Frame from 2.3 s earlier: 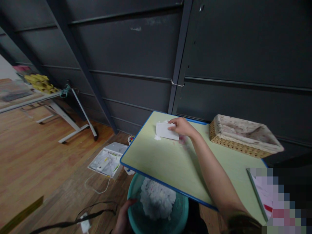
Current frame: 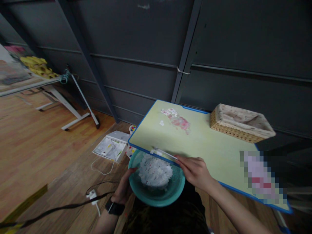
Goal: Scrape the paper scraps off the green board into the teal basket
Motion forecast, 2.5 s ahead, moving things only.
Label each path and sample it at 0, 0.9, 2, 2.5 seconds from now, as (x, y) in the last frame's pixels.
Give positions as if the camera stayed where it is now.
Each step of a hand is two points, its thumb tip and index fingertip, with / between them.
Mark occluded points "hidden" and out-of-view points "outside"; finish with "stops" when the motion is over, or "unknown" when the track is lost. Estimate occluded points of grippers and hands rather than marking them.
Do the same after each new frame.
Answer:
white scraper card: (165, 155) (160, 155) (163, 140) (161, 152)
right hand: (179, 162)/(173, 158) (172, 162)/(165, 158) (171, 146)/(165, 143) (177, 161)/(165, 153)

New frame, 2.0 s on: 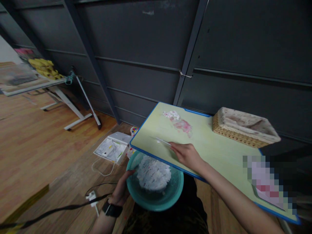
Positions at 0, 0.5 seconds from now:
white scraper card: (165, 142) (162, 155)
right hand: (173, 149)/(167, 145) (178, 165)/(167, 156)

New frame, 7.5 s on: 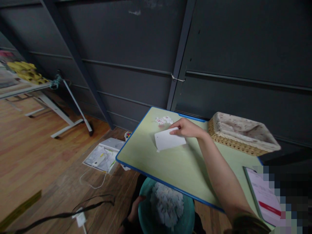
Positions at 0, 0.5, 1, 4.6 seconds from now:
white scraper card: (169, 139) (170, 136) (172, 141) (171, 121)
right hand: (173, 132)/(168, 133) (174, 130)/(170, 131) (175, 136)/(172, 136) (178, 118)/(174, 117)

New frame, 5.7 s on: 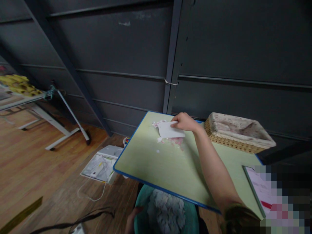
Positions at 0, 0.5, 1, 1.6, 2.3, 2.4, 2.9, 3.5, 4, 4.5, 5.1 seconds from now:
white scraper card: (170, 130) (166, 137) (172, 144) (173, 142) (180, 142) (174, 142) (164, 154) (158, 177) (188, 160) (189, 167) (199, 175)
teal plastic basket: hidden (157, 216) (155, 216) (154, 215) (154, 216) (154, 216) (153, 215) (152, 216) (153, 219) (159, 220) (160, 222)
right hand: (173, 126)/(172, 127) (172, 134)/(170, 137) (176, 141)/(174, 142) (178, 139)/(175, 139) (185, 138)/(182, 138) (180, 139)/(176, 137) (172, 159)/(166, 156) (175, 187)/(163, 183) (198, 167)/(192, 161) (205, 176)/(196, 170) (215, 184)/(206, 178)

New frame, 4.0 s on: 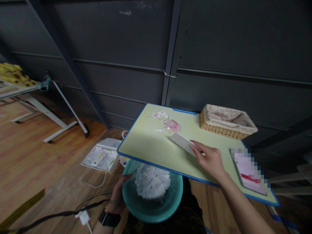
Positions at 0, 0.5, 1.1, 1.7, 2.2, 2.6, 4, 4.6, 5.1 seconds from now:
white scraper card: (183, 143) (184, 149) (192, 154) (211, 154) (184, 174) (179, 143) (176, 131) (172, 140) (172, 141)
teal plastic basket: (153, 191) (157, 191) (159, 192) (159, 197) (164, 200) (158, 199) hidden (155, 194) (154, 195)
left hand: (133, 176)/(135, 176) (138, 175)/(138, 177) (141, 176)/(141, 178) (141, 179)/(142, 175) (145, 180)/(144, 180) (137, 181)/(137, 183) unknown
right hand: (191, 148)/(186, 144) (197, 155)/(190, 152) (204, 160)/(198, 156) (223, 164)/(218, 159) (205, 184)/(194, 177) (190, 147)/(184, 143) (183, 131)/(180, 129) (180, 141)/(176, 140) (180, 143)/(176, 142)

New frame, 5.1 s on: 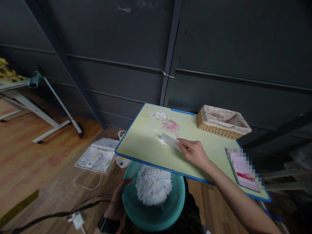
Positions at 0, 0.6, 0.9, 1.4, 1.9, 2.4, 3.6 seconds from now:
white scraper card: (171, 142) (167, 154) (166, 155) (167, 161) (163, 164) (164, 130) (161, 127)
right hand: (179, 143)/(175, 142) (177, 160)/(172, 156) (176, 162)/(170, 158) (179, 166)/(173, 163) (177, 168)/(170, 166) (171, 130)/(167, 128) (168, 127)/(165, 125)

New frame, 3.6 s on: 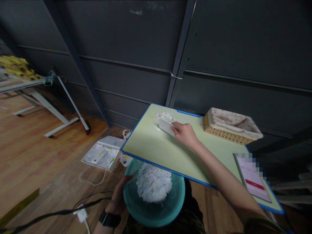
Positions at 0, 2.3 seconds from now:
white scraper card: (167, 127) (173, 120)
right hand: (174, 128)/(171, 126) (179, 118)/(177, 117)

